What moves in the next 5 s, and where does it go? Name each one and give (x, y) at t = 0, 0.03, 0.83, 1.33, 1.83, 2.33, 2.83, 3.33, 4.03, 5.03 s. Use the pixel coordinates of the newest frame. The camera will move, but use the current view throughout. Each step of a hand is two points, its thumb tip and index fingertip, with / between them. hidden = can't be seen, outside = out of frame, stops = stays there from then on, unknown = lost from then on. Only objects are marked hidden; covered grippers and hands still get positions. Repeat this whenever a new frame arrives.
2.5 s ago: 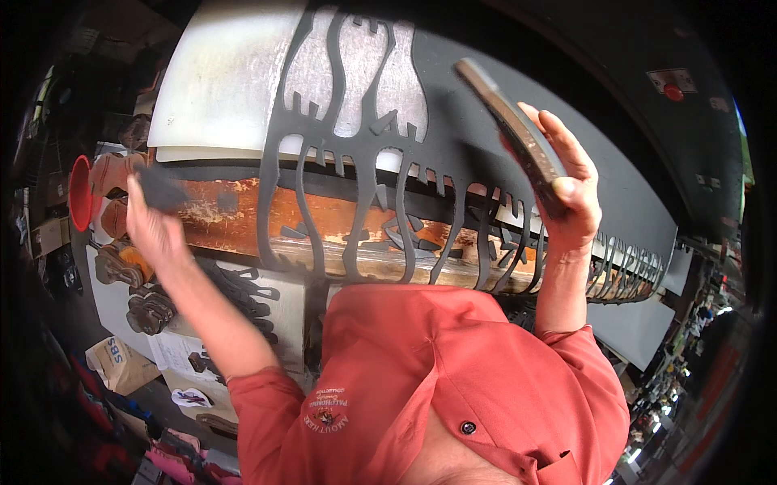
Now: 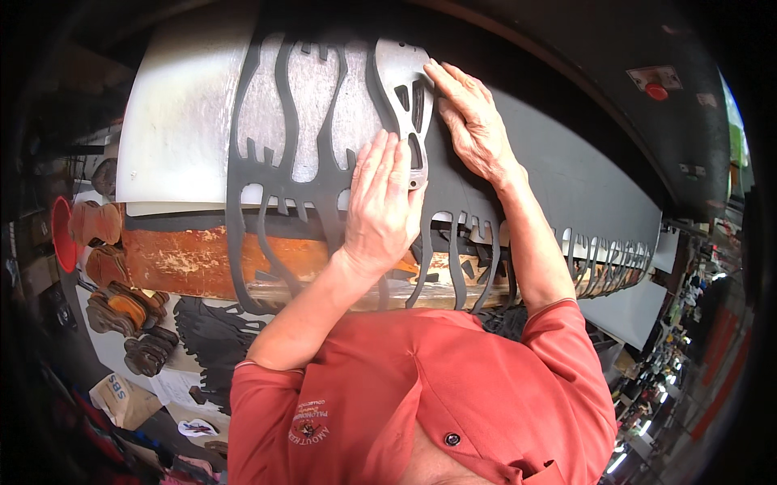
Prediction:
metal cutting die: (407, 109) (406, 109) (415, 148) hidden hidden hidden (409, 119) (426, 113) (490, 174) (482, 212)
large black sheet with cutouts: (449, 182) (449, 182) (426, 188) (430, 276) (442, 261) (447, 235) (456, 188) stops
worn wooden sliding tray: (395, 269) (395, 269) (378, 287) (386, 293) (426, 274) (427, 259) (418, 277) (406, 281) stops
white plastic cutting board: (188, 127) (188, 127) (177, 127) (175, 138) (174, 152) (172, 167) (181, 148) (186, 136) stops
black cut shoe upper: hidden hidden hidden hidden hidden hidden hidden hidden (500, 146) (426, 162)
left hand: (417, 184)/(404, 137) (418, 183)/(404, 136) (362, 253)/(358, 258) (358, 237)/(354, 235) (428, 257)/(422, 250) (424, 260)/(414, 256) (420, 267)/(418, 265) (375, 152)/(376, 130) (477, 175)/(488, 138) (398, 158)/(410, 175)
right hand: (441, 104)/(426, 69) (440, 103)/(427, 67) (438, 155)/(444, 158) (337, 224)/(340, 196) (451, 220)/(449, 215) (455, 224)/(452, 219) (425, 112)/(443, 74) (417, 95)/(442, 45) (444, 199)/(513, 142) (441, 225)/(512, 190)

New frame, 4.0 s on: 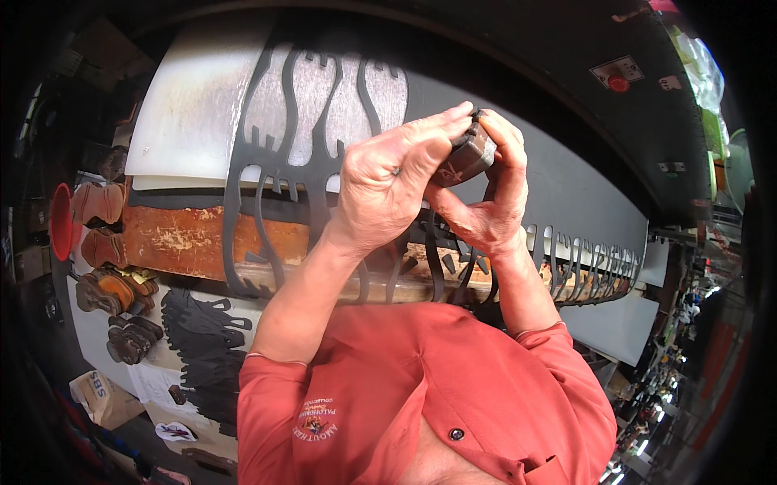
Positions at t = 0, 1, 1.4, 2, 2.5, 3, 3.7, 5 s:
metal cutting die: (464, 154) (457, 188) (459, 209) (445, 141) (432, 138) (434, 130) hidden hidden
large black sheet with cutouts: (534, 182) (534, 182) (534, 182) (534, 182) (534, 182) (534, 182) (556, 266) (514, 303)
worn wooden sliding tray: (395, 267) (395, 267) (395, 267) (395, 267) (395, 267) (395, 267) (455, 257) (485, 276)
white plastic cutting board: (194, 115) (194, 115) (194, 115) (194, 115) (194, 115) (194, 115) (182, 150) hidden
black cut shoe upper: (471, 125) (405, 144) (184, 185) hidden hidden hidden hidden hidden
left hand: (446, 144)/(459, 116) (379, 139)/(391, 157) (150, 197)/(157, 187) (170, 275)/(157, 259) (415, 191)/(412, 153) (419, 189)/(410, 153) (348, 240)/(349, 238) (429, 247)/(425, 244)
right hand: (423, 181)/(482, 120) (420, 207)/(481, 160) (423, 232)/(500, 199) (458, 163)/(425, 152) (433, 201)/(443, 139) (438, 192)/(449, 137) (587, 216)/(589, 201) (559, 252)/(555, 258)

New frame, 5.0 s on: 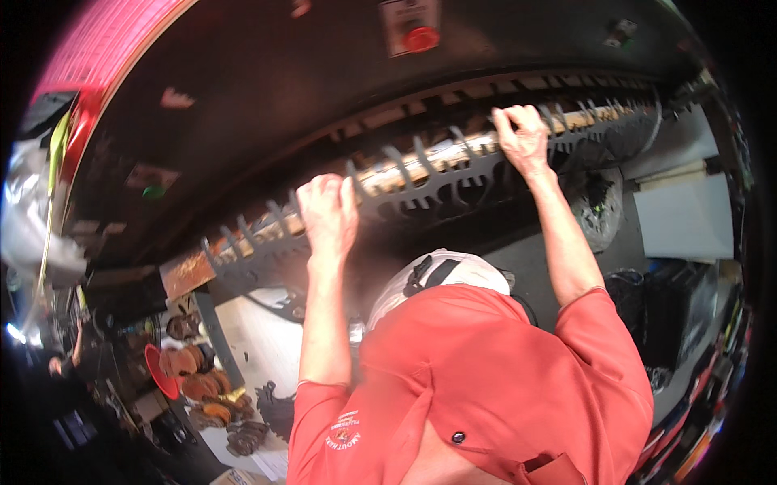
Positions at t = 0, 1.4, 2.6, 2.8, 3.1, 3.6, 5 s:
metal cutting die: hidden (338, 88) (377, 100) (387, 95) (414, 72) (417, 81) (351, 105)
large black sheet with cutouts: (425, 164) (275, 81) stops
worn wooden sliding tray: (407, 172) (308, 184) stops
black cut shoe upper: hidden hidden (244, 122) (216, 148) (187, 259) hidden hidden
left hand: (345, 184)/(341, 184) (282, 139)/(281, 122) (208, 129)/(228, 122) (184, 168)/(197, 162) (157, 255)/(165, 252) (186, 232)/(184, 226) (351, 137)/(322, 107)
right hand: (496, 112)/(500, 120) (302, 59)/(299, 59) (355, 48)/(338, 62) (374, 47)/(360, 57) (399, 85)/(382, 49) (389, 96)/(396, 55) (342, 71)/(323, 60)

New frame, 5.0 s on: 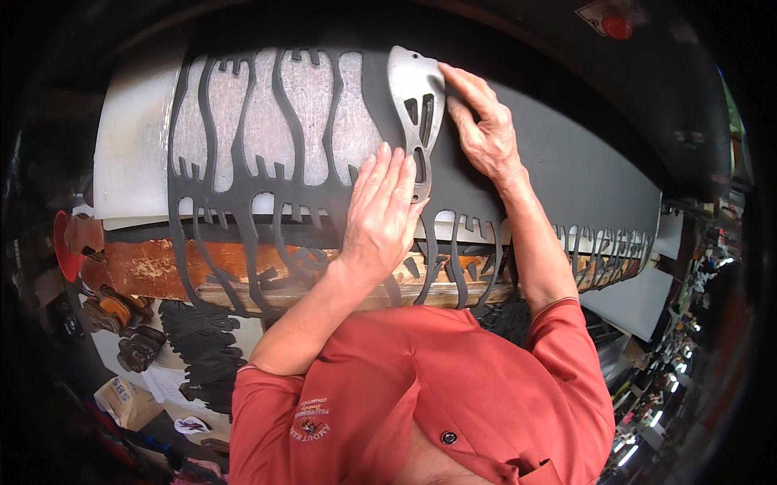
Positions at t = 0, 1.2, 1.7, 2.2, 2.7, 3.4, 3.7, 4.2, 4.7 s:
metal cutting die: (416, 115) (403, 125) hidden hidden hidden (388, 109) (388, 109) (408, 98) (428, 110)
large black sheet with cutouts: (455, 182) (417, 189) (494, 218) (482, 246) (478, 244) (440, 213) stops
worn wooden sliding tray: (395, 276) (394, 272) (444, 259) (461, 249) (454, 267) (415, 267) (397, 283) stops
white plastic cutting board: (137, 145) (132, 165) (133, 194) hidden hidden (134, 202) (133, 149) stops
left hand: (416, 202)/(411, 156) (370, 278)/(371, 276) (348, 252)/(348, 252) (333, 236)/(332, 235) (373, 248)/(370, 240) (384, 258)/(381, 247) (393, 283)/(393, 263) (364, 158)/(369, 120) (359, 104)/(361, 74)
right hand: (453, 101)/(442, 71) (412, 186)/(427, 165) (613, 227)/(598, 229) (681, 252)/(671, 246) (533, 232)/(535, 238) (552, 221)/(551, 227) (429, 185)/(440, 145) (381, 127)/(411, 63) (417, 97)/(442, 38)

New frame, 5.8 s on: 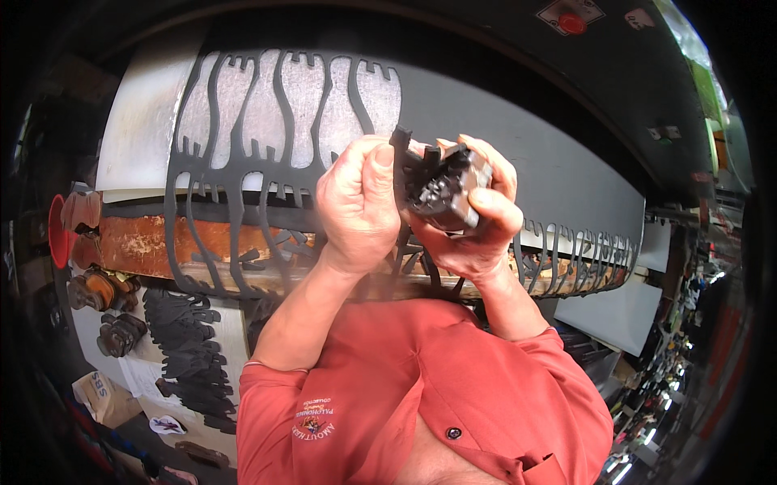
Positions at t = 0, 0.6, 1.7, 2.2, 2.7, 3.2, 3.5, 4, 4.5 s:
metal cutting die: (447, 188) (456, 193) (475, 158) (444, 149) (435, 132) (422, 125) (425, 132) (415, 149) hidden
large black sheet with cutouts: (461, 121) (461, 121) (461, 121) (461, 121) (461, 121) (461, 121) (419, 191) (436, 211) (495, 231)
worn wooden sliding tray: (376, 269) (376, 269) (376, 269) (376, 269) (376, 269) (376, 269) (376, 269) (408, 261) (447, 245)
white plastic cutting board: (140, 121) (140, 121) (140, 121) (140, 121) (140, 121) (140, 121) (140, 121) (132, 150) hidden
black cut shoe upper: (415, 160) (418, 157) (157, 347) hidden hidden hidden hidden hidden hidden
left hand: (387, 150)/(408, 146) (399, 162)/(413, 150) (141, 358)/(144, 354) (155, 234)/(150, 212) (423, 194)/(411, 142) (423, 188)/(406, 140) (394, 224)/(394, 193) (372, 256)/(374, 253) (350, 237)/(350, 234)
right hand: (401, 206)/(474, 187) (408, 210)/(489, 195) (439, 177)/(516, 133) (456, 155)/(421, 122) (427, 186)/(442, 129) (431, 166)/(425, 126) (419, 190)/(444, 126) (408, 177)/(441, 126) (667, 246)/(653, 233)

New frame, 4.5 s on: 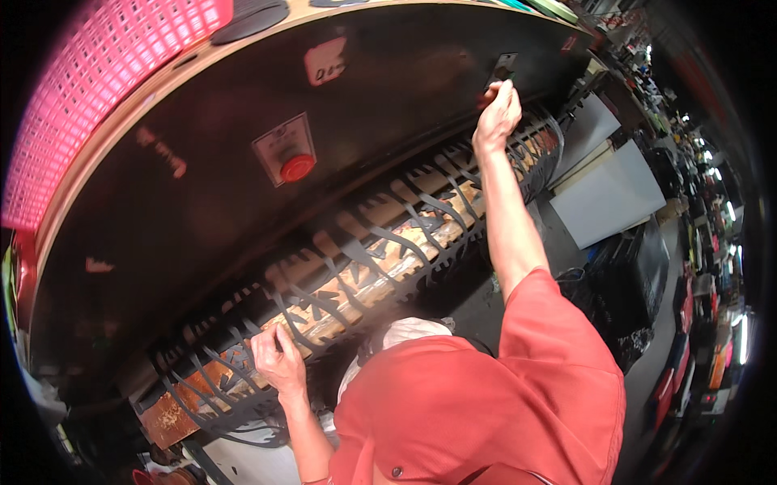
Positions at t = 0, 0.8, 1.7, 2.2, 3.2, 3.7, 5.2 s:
metal cutting die: hidden hidden (261, 227) (257, 215) (297, 162) (319, 125) (303, 174)
large black sheet with cutouts: (364, 236) (364, 276) (297, 251) stops
worn wooden sliding tray: (358, 279) (359, 282) (325, 314) (336, 325) stops
left hand: (278, 328)/(276, 326) (327, 299)/(321, 297) (323, 299)/(321, 290) (259, 254)/(247, 231) (262, 230)/(255, 228) (248, 243)/(245, 235) (202, 404)/(188, 400)
right hand: (502, 77)/(484, 87) (410, 214)/(418, 215) (318, 227)/(309, 203) (266, 234)/(255, 209) (320, 135)/(302, 129) (340, 135)/(329, 113) (290, 178)/(285, 153)

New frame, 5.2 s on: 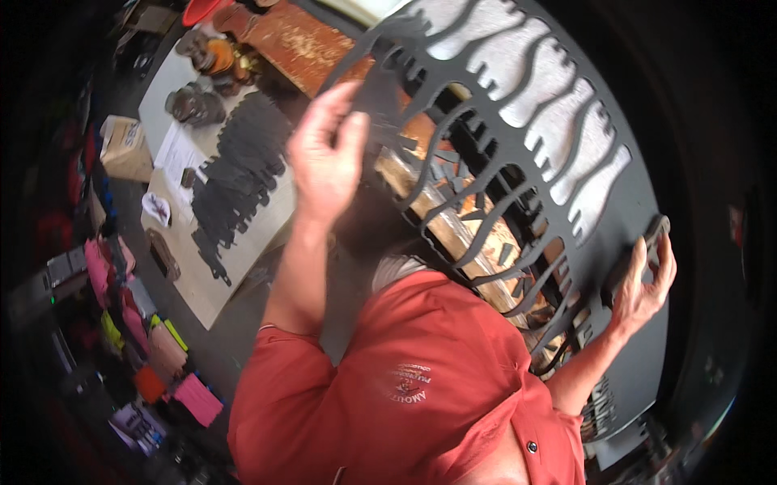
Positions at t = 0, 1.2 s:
metal cutting die: (641, 257) (625, 233)
left hand: (353, 119)/(350, 94) (564, 260)/(601, 227)
right hand: (642, 243)/(664, 237) (642, 253)/(631, 226)

